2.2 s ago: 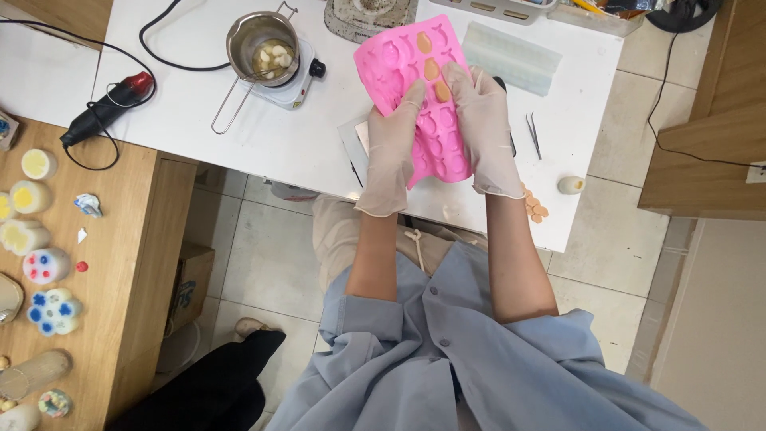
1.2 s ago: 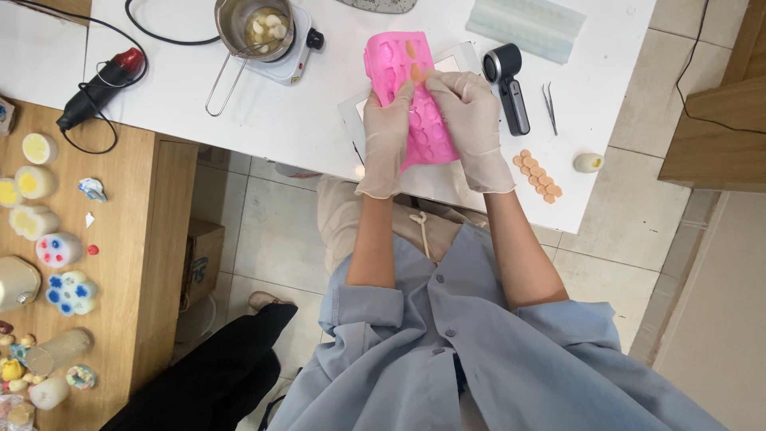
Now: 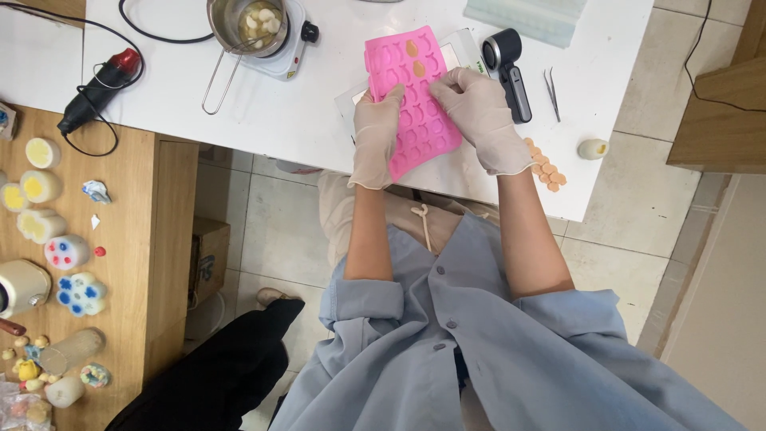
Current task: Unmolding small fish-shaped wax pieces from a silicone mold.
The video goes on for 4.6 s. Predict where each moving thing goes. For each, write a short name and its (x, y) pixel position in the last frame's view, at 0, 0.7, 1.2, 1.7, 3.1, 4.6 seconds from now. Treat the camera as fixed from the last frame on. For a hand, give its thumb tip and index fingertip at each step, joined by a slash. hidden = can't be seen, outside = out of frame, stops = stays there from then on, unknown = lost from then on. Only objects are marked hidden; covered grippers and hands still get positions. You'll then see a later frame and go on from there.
orange wax fish: (436, 84) (436, 91) (438, 88) (440, 88) (561, 174) (563, 187)
right hand: (434, 89)/(440, 88) (438, 83)/(439, 80) (432, 101)/(436, 79) (429, 99)/(453, 84) (539, 168)/(550, 157) (535, 181)/(557, 163)

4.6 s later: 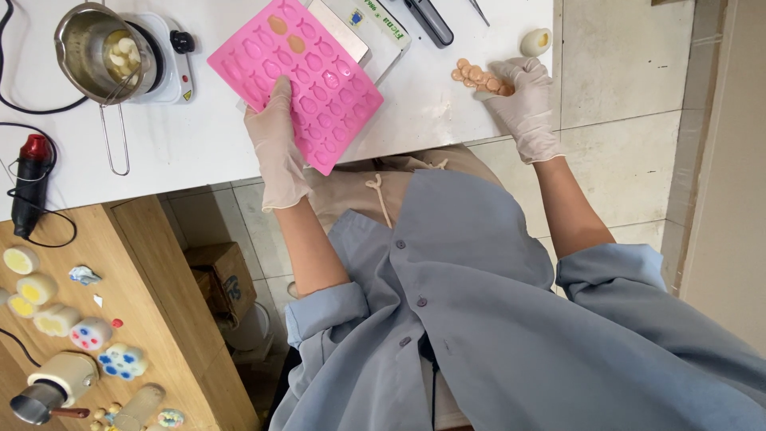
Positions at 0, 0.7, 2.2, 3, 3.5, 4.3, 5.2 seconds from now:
pink silicone mold: (296, 81) (298, 83) (261, 75) (240, 62) (243, 57) (275, 35) (291, 42)
orange wax fish: (296, 44) (298, 46) (283, 11) (267, 15) (265, 13) (336, 134) (355, 120)
orange wax fish: (278, 25) (279, 27) outside outside outside outside hidden
left hand: (283, 77)/(275, 71) (285, 79)/(277, 72) (251, 97)/(244, 57) (228, 35)/outside (219, 33)/(208, 7) (250, 5)/outside (251, 42)/(246, 26)
right hand: (474, 97)/(490, 66) (467, 87)/(481, 67) outside/(297, 27) outside/(248, 4) outside/(257, 3) outside/(278, 8) (364, 129)/(359, 107)

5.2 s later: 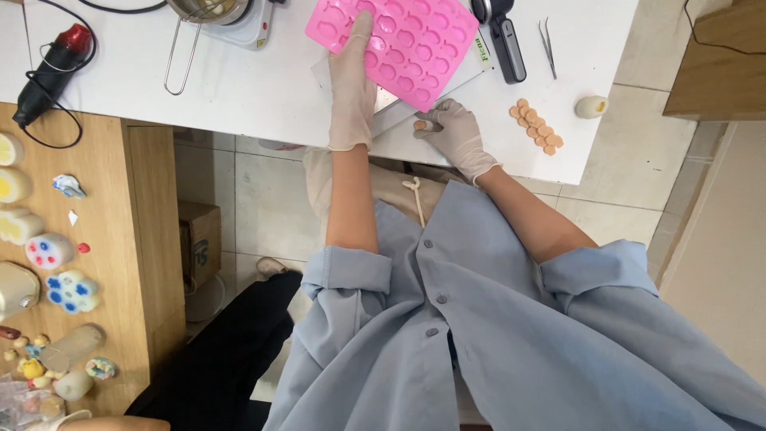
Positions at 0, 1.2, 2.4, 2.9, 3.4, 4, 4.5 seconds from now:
pink silicone mold: (395, 34) (392, 33) (390, 37) (390, 37) (390, 40) (392, 33) (396, 17)
orange wax fish: (421, 125) (564, 141) (561, 143) hidden hidden hidden hidden
left hand: (363, 19)/(359, 3) (367, 16)/(364, 5) (365, 19)/(362, 5) (365, 20)/(361, 5) (363, 22)/(360, 8) (364, 18)/(361, 5) (377, 21)/outside
right hand: (418, 137)/(421, 116) (531, 136)/(546, 124) (524, 140)/(546, 117) (517, 128)/(538, 111) (519, 131)/(538, 116) (573, 155)/(579, 155) (635, 45)/(618, 42)

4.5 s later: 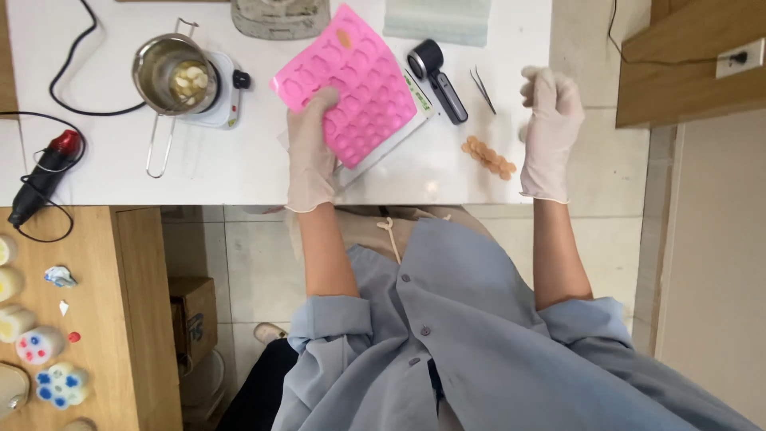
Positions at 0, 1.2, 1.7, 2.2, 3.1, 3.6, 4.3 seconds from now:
pink silicone mold: (347, 86) (354, 98) (359, 99) (365, 108) (355, 118) (351, 112) (344, 109)
orange wax fish: (343, 38) (341, 48) (344, 53) (351, 68) (341, 80) (335, 87) (330, 83)
left hand: (332, 91)/(322, 68) (323, 42)/(325, 53) (325, 50)/(325, 54) (333, 60)/(338, 76) (329, 77)/(334, 79) (322, 74)/(330, 85) (316, 75)/(315, 80)
right hand: (543, 77)/(531, 76) (347, 29)/(348, 43) (352, 28)/(350, 42) (359, 46)/(361, 63) (336, 79)/(333, 64) (341, 98)/(335, 75) (329, 96)/(346, 80)

